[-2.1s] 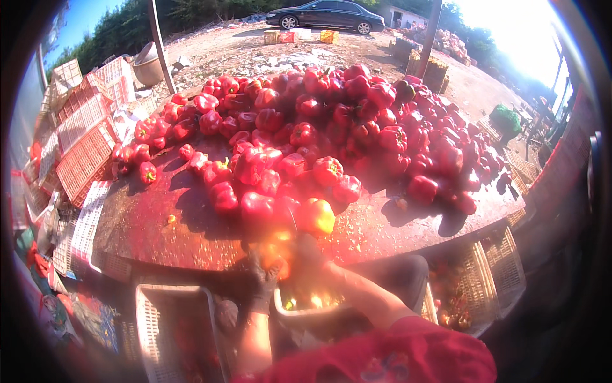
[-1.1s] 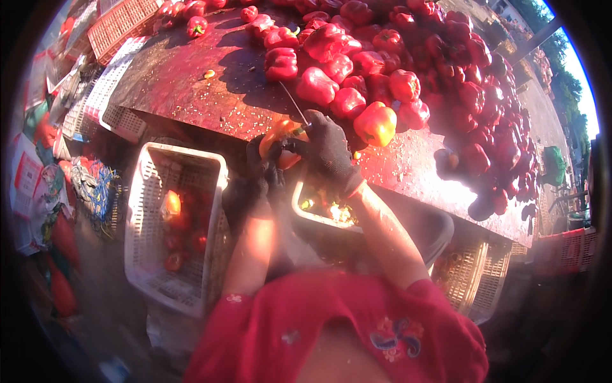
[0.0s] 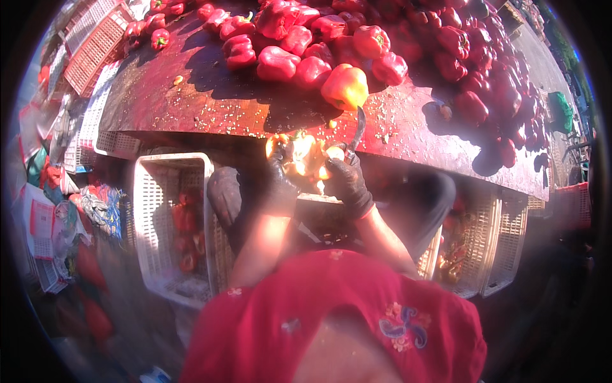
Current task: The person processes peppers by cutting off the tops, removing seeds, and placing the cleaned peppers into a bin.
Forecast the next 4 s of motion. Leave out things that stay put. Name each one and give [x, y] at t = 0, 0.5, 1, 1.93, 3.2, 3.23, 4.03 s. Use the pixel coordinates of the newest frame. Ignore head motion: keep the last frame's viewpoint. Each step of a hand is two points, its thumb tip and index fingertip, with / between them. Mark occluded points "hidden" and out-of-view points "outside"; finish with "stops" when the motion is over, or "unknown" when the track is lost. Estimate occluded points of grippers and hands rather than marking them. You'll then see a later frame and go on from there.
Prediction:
curved knife: [359, 132] [301, 120] [338, 122] [385, 134] [339, 114] [340, 114] [334, 104]
orange-red bell pepper: [296, 156] [285, 145] [284, 162] hidden hidden hidden hidden
yellow-orange bell pepper: [345, 87] [345, 87] [345, 87] [352, 90] [316, 119] [316, 119] [317, 128]
left hand: [284, 141]/[296, 140] [294, 148]/[279, 129] [285, 153]/[287, 146] [358, 96]/[343, 68] [314, 115]/[306, 108] [314, 116]/[306, 108] [307, 122]/[307, 116]
right hand: [326, 162]/[322, 157] [297, 162]/[297, 131] [305, 147]/[312, 155] [369, 150]/[369, 149] [323, 132]/[324, 128] [322, 135]/[325, 128] [317, 123]/[318, 119]

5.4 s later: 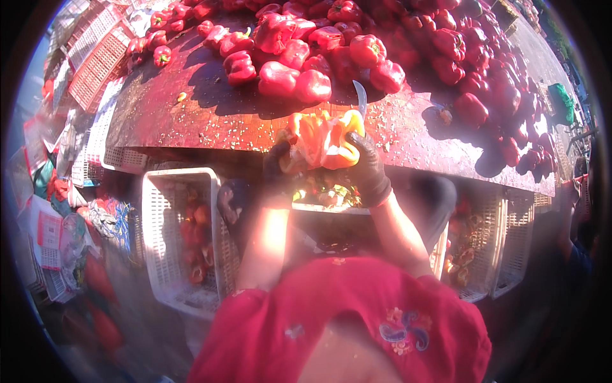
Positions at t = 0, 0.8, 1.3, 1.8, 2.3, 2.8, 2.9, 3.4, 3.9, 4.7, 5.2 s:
curved knife: [362, 105] [371, 106] [403, 66] [310, 123] [379, 131] [404, 142] [428, 143] [469, 161] [458, 161] [404, 172] [404, 103]
yellow-orange bell pepper: [323, 140] [316, 152] [273, 170] [297, 154] [311, 163] [200, 214] [200, 214] hidden hidden hidden hidden
red bell pepper with orange streak: hidden hidden hidden hidden hidden hidden hidden hidden hidden [367, 179] [354, 151]
left hand: [288, 143]/[300, 131] [302, 150]/[302, 147] [252, 162]/[252, 162] [297, 158]/[283, 150] [297, 158]/[292, 149] [298, 189]/[279, 160] [335, 194]/[318, 171] [352, 189]/[333, 188] [350, 189]/[346, 193] [354, 189]/[353, 178] [355, 148]/[355, 139]
right hand: [354, 129]/[340, 123] [357, 124]/[341, 117] [374, 76]/[355, 77] [301, 169]/[312, 152] [343, 155]/[348, 150] [386, 164]/[398, 153] [408, 161]/[415, 153] [444, 162]/[444, 159] [437, 164]/[436, 161] [382, 187]/[381, 172] [380, 135]/[380, 126]

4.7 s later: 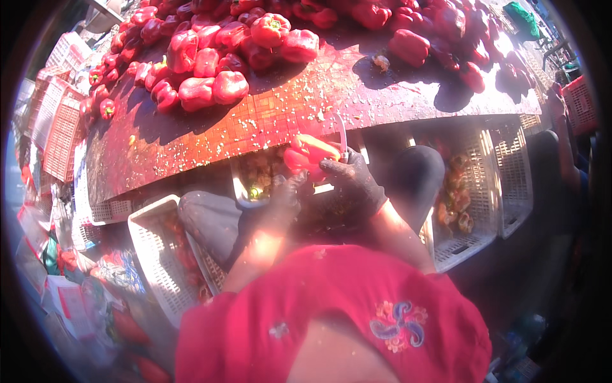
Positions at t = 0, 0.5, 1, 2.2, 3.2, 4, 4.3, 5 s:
curved knife: [343, 139] [312, 69] [301, 162] [287, 103] [325, 65] [371, 51] [353, 65] [430, 104]
red bell pepper with orange streak: [310, 158] [280, 137] [264, 117] [282, 134] [288, 133] [295, 106] [169, 184] hidden
left hand: [302, 172]/[300, 162] [277, 134]/[281, 124] [257, 116]/[255, 117] [284, 130]/[278, 116] [201, 132]/[197, 130] [300, 104]/[299, 103] [158, 179]/[154, 176] [287, 150]/[288, 150]
right hand: [322, 163]/[322, 147] [295, 112]/[297, 101] [298, 179]/[303, 184] [296, 138]/[295, 115] [308, 80]/[319, 81] [350, 59]/[353, 68] [339, 74]/[335, 88] [287, 142]/[291, 141]

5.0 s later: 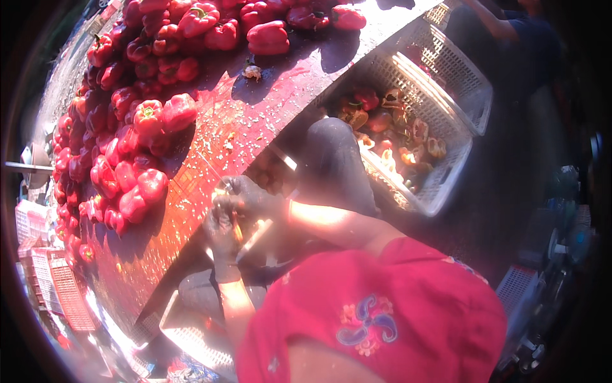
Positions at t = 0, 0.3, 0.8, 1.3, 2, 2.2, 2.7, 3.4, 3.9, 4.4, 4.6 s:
curved knife: [315, 77] [350, 72] [395, 70] [382, 99] [247, 106] [204, 153] [213, 191] [205, 192] [211, 179] [211, 180] [145, 235]
red bell pepper with long green stem: [365, 99] [365, 99] [365, 99] [365, 99] [259, 153] [224, 187] [204, 198] [233, 214] [233, 206] [215, 227] [164, 285]
left hand: [222, 206]/[226, 204] [196, 229]/[191, 232] [196, 322]/[191, 325] [191, 320]/[187, 323] [270, 175]/[227, 138] [240, 203]/[195, 181] [191, 205]/[177, 207] [204, 219]/[205, 213] [236, 221]/[196, 212] [177, 251]/[176, 235] [148, 307]/[144, 297]
right hand: [216, 201]/[220, 196] [221, 187]/[228, 182] [370, 84]/[374, 82] [366, 111]/[370, 111] [289, 152]/[268, 142] [243, 196]/[220, 183] [229, 219]/[226, 216] [224, 232]/[208, 212] [229, 223]/[217, 207] [234, 231]/[220, 216] [170, 274]/[157, 251]

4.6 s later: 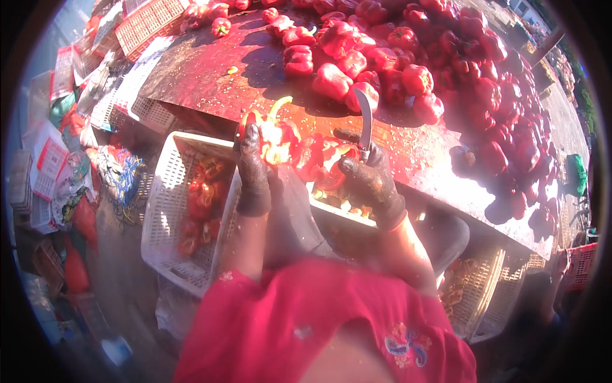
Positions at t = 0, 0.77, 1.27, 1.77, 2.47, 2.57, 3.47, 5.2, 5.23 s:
curved knife: [366, 123] [191, 176] [434, 135] [380, 201] [406, 190] [441, 192] [493, 240] [474, 212] [474, 211]
red bell pepper with long green stem: [282, 144] [191, 178] [207, 183] hidden hidden hidden hidden hidden hidden
white plastic crate of pepper scraps: [344, 194] [344, 194] [344, 194] [361, 198] [355, 206] [353, 208] [350, 199] [362, 213] [362, 213]
left hand: [250, 130]/[251, 120] [177, 171]/[178, 168] [191, 180]/[178, 175] [340, 221]/[344, 214] [344, 234]/[339, 229] [343, 232]/[341, 229] [335, 217]/[330, 198] [342, 192]/[330, 183] [340, 191]/[328, 183]
right hand: [338, 160]/[339, 134] [189, 187]/[197, 188] [392, 152]/[386, 150] [383, 218]/[386, 216] [396, 203]/[395, 204] [425, 198]/[417, 199] [485, 234]/[484, 224] [458, 216]/[456, 208] [458, 216]/[455, 208]

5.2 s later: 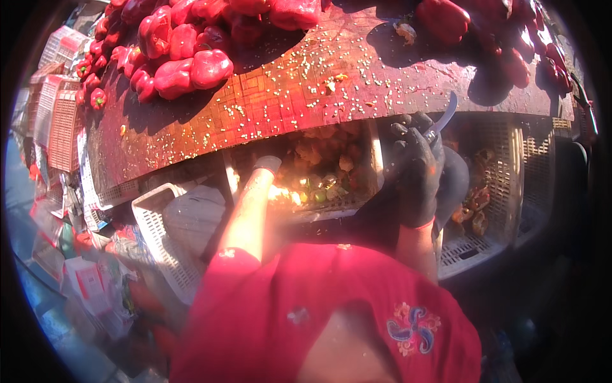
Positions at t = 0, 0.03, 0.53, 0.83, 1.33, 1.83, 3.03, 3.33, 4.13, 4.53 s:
curved knife: [445, 117] [444, 116] [363, 97] [349, 100] [283, 107] [292, 162] [246, 100] [232, 87] [256, 140] [302, 98]
small red bell pepper: [211, 69] [211, 69] [211, 69] [226, 69] [253, 130] [234, 127] [244, 141] [241, 126] [138, 227] hidden
left hand: [283, 154]/[269, 151] [281, 154]/[268, 152] [244, 121]/[226, 92] [238, 84]/[224, 51] [271, 133]/[243, 114] [231, 126]/[223, 107] [256, 152]/[247, 118] [266, 139]/[251, 95] [148, 223]/[123, 216] [181, 61]/[181, 78]
right hand: [418, 137]/[414, 120] [418, 138]/[413, 120] [349, 133]/[359, 110] [340, 136]/[344, 130] [275, 150]/[274, 120] [297, 192]/[291, 182] [264, 138]/[239, 98] [249, 123]/[242, 107] [278, 177]/[269, 157] [314, 121]/[306, 109]

